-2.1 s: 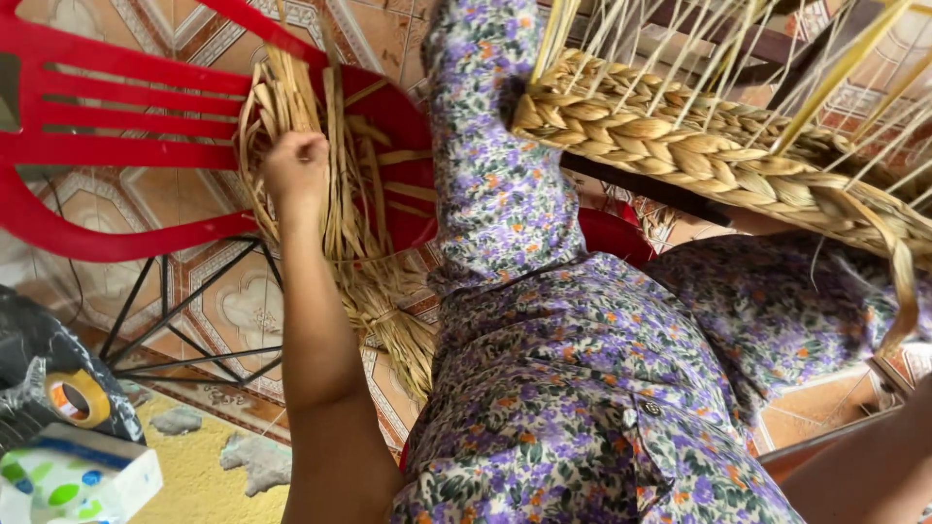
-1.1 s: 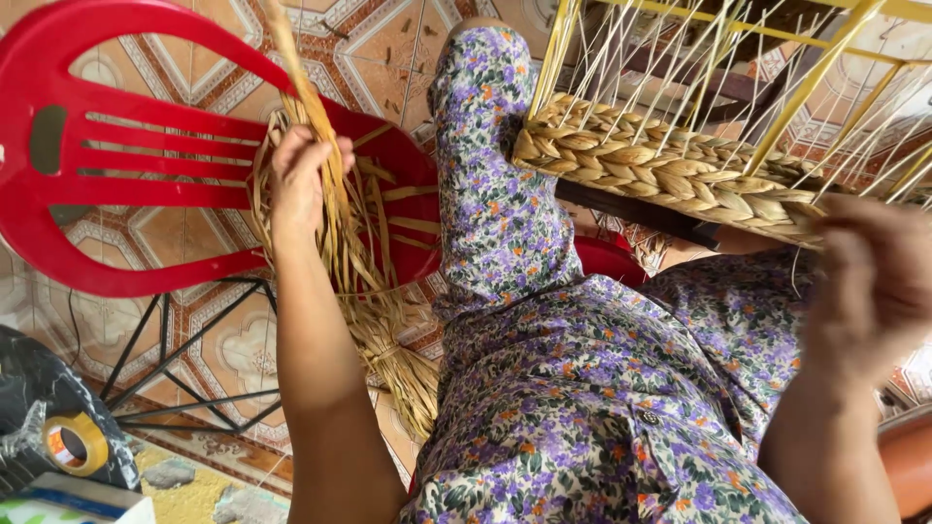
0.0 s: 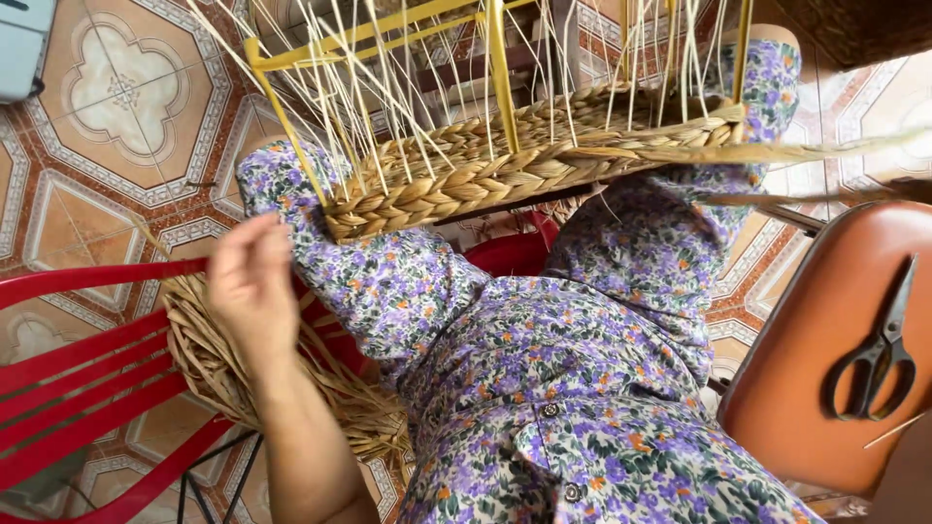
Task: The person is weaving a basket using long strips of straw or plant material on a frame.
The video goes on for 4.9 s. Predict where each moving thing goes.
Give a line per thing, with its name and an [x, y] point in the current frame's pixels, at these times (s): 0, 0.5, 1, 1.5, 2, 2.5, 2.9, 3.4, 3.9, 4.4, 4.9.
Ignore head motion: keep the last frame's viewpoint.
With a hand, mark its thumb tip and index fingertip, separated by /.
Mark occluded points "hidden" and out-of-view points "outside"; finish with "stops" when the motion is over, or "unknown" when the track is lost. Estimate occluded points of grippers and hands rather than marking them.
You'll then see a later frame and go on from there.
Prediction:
woven straw basket on yellow frame: [532, 131] [511, 127] [501, 129] [504, 125] [509, 128] [504, 130] [494, 131] stops
long dried straw strip: [786, 150] [696, 145] [683, 147] [695, 151] [680, 169] [637, 214] [645, 222] hidden hidden hidden hidden
left hand: [279, 232]/[273, 218] [560, 149]/[550, 131] [542, 180]/[538, 174] [553, 143]/[542, 137] [571, 152]/[560, 150] [570, 151]/[571, 153] [570, 135]/[576, 140] [574, 126]/[571, 89] [607, 155]/[592, 152] [581, 149]/[577, 132] [590, 140]/[591, 142]
right hand: [881, 185]/[862, 161] [614, 160]/[617, 134] [569, 166]/[569, 132] [593, 210]/[615, 181] [612, 157]/[608, 140] [648, 156]/[637, 137] [678, 148]/[692, 133] [613, 195]/[633, 153] [617, 147]/[652, 111] [617, 96]/[620, 90] [642, 178]/[655, 135]

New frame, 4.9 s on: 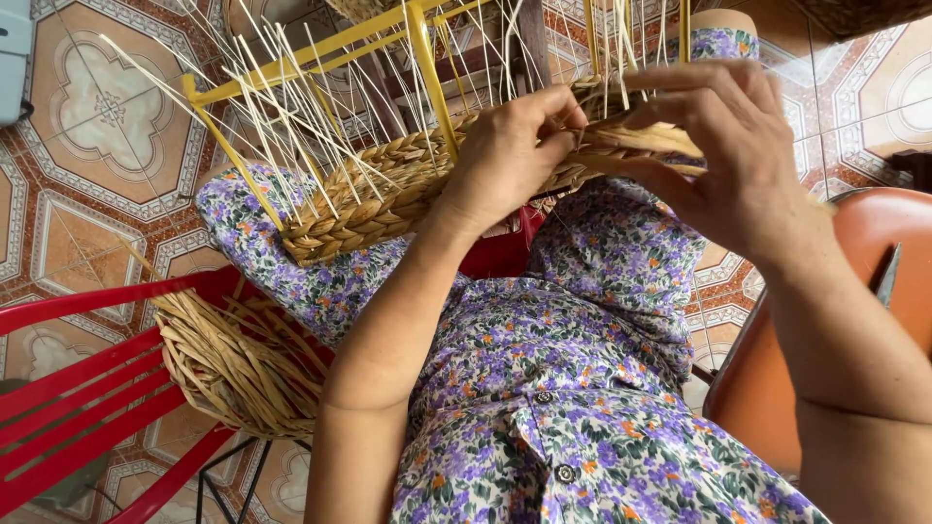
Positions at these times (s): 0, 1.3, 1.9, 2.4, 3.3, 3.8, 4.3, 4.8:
left hand: [569, 134]/[570, 136] [561, 106]/[565, 116] [591, 135]/[597, 123] [584, 131]/[582, 126] [580, 131]/[578, 94] [633, 143]/[625, 138] [596, 127]/[590, 119] [621, 131]/[630, 121]
right hand: [609, 181]/[622, 134] [638, 137]/[651, 124] [656, 149]/[661, 136] [613, 110]/[622, 91] [641, 168]/[668, 132] [677, 121]/[687, 108] [685, 63]/[681, 73] [709, 121]/[727, 84]

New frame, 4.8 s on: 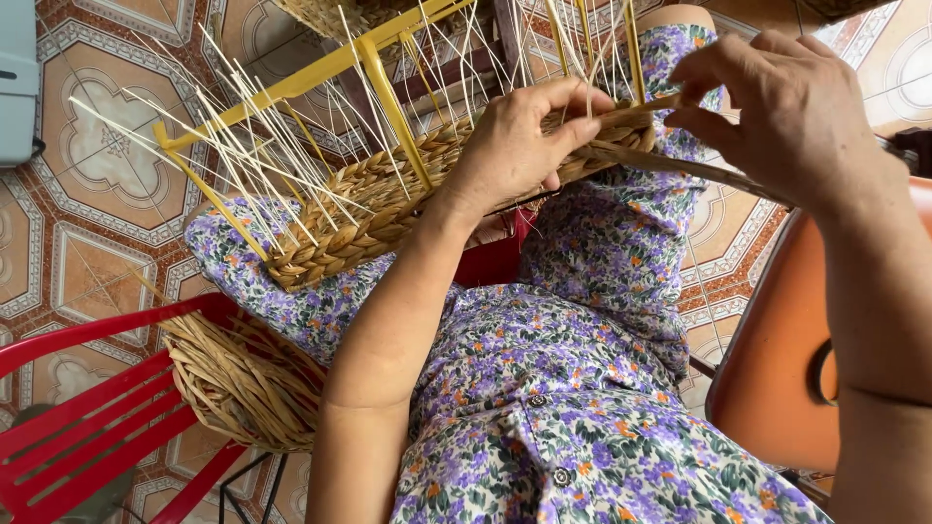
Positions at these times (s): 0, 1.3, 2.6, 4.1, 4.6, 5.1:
woven straw basket on yellow frame: [437, 140] [440, 137] [437, 135] [427, 133] [435, 131] [401, 97]
left hand: [593, 131]/[602, 120] [602, 110]/[596, 113] [640, 113]/[625, 111] [610, 118]/[632, 94] [625, 77]/[630, 78] outside
right hand: [678, 116]/[692, 78] [637, 114]/[642, 115] [614, 98]/[624, 60] [788, 84]/[747, 100] [657, 62]/[658, 54] [708, 56]/[711, 25]

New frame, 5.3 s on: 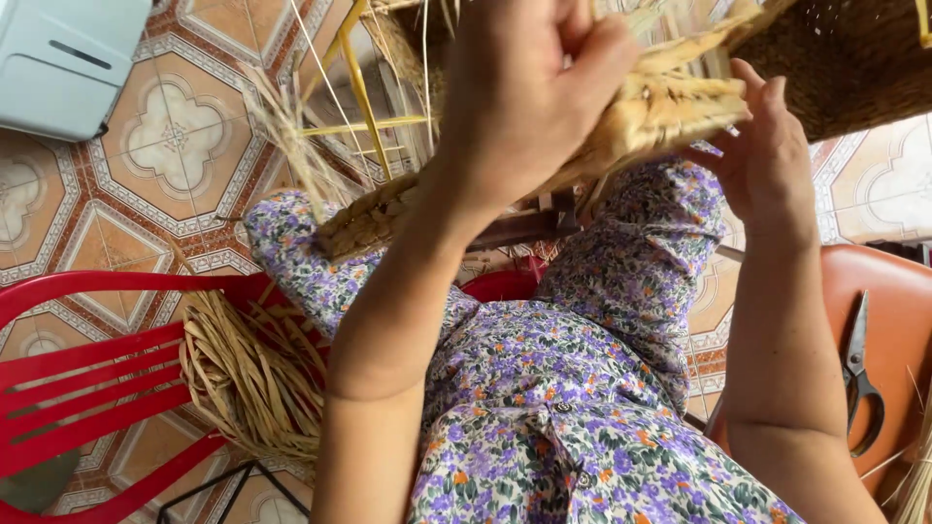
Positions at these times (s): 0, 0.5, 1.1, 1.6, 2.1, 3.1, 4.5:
woven straw basket on yellow frame: [495, 116] [486, 221] [462, 239] [449, 254] [454, 238] [477, 229] [454, 244]
left hand: [615, 16]/[579, 45] [356, 288]/[345, 273] [366, 291]/[366, 289] [367, 289]/[362, 285] [358, 282]/[372, 271] [406, 276]/[404, 272] [367, 287]/[361, 258]
right hand: [781, 83]/[729, 55] [630, 252]/[631, 183] [477, 328]/[452, 314] [352, 341]/[343, 338] [466, 286]/[468, 271] [550, 242]/[500, 259] [481, 321]/[484, 286]

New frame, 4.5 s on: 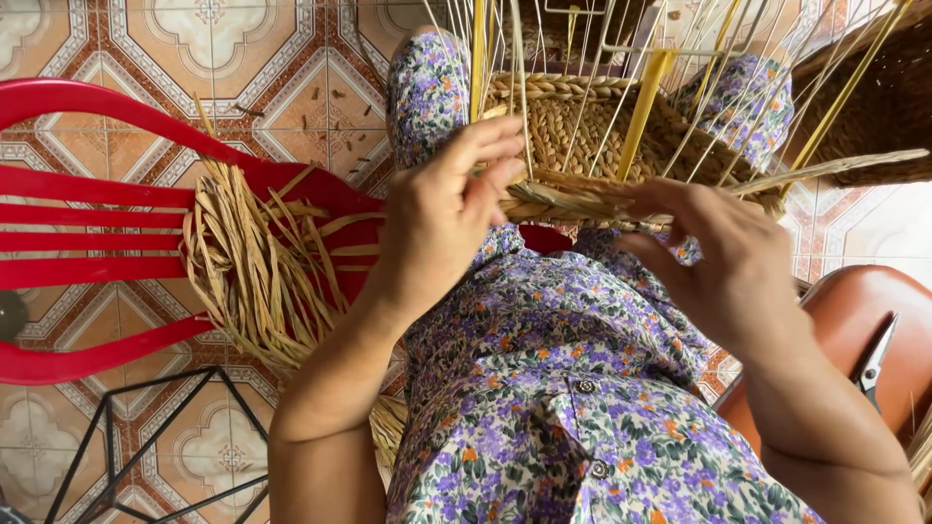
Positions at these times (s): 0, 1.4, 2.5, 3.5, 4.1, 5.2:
woven straw basket on yellow frame: [633, 138] [624, 144] [634, 144] [602, 139] [610, 137] [630, 134]
thin dried straw strip: hidden hidden hidden hidden [293, 224] [585, 172]
left hand: [514, 161]/[515, 129] [491, 163]/[483, 122] [520, 127]/[513, 128] [232, 207]/[232, 199] [303, 227]/[306, 227] [504, 330]/[519, 319]
right hand: [619, 232]/[641, 194] [605, 205]/[619, 195] [614, 193]/[629, 192] [668, 202]/[680, 195] [678, 223]/[683, 213] [570, 211]/[540, 163]

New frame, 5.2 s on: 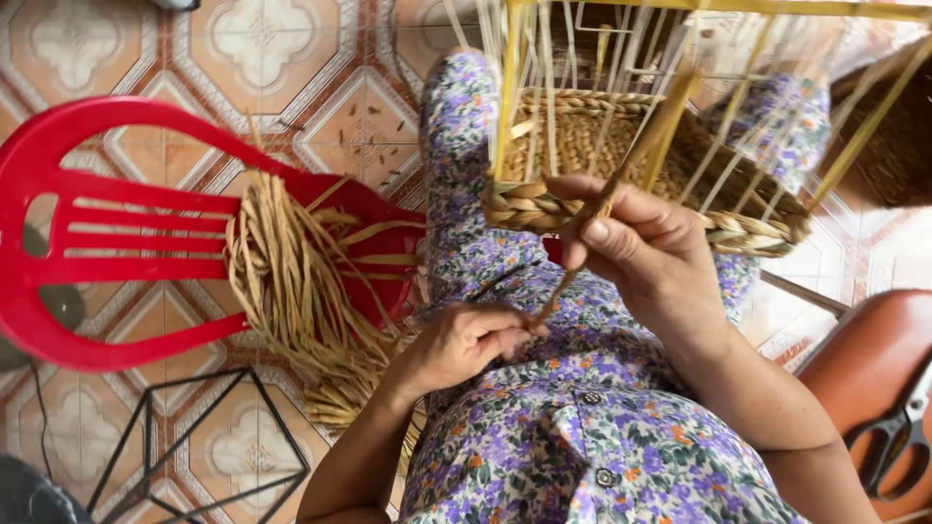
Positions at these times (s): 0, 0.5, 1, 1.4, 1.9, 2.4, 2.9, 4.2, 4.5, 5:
thin dried straw strip: [612, 189] [831, 255] [924, 313] [620, 202] [602, 213] [753, 234] [648, 133] [770, 232] [763, 233] [767, 221]
left hand: [529, 341]/[544, 331] [536, 325]/[543, 312] [584, 195]/[583, 169] [566, 215]/[561, 207] [572, 228]/[566, 223] [614, 219]/[615, 203] [593, 207]/[600, 180] [623, 177]/[623, 164] [612, 173]/[616, 165] [633, 210]/[626, 205]
right hand: [595, 225]/[567, 180] outside [855, 291]/[866, 278] [623, 219]/[626, 185] [584, 227]/[598, 204] [671, 240]/[686, 231] [651, 184]/[653, 163] [630, 245]/[648, 232] [626, 264]/[650, 258] [690, 254]/[701, 240]

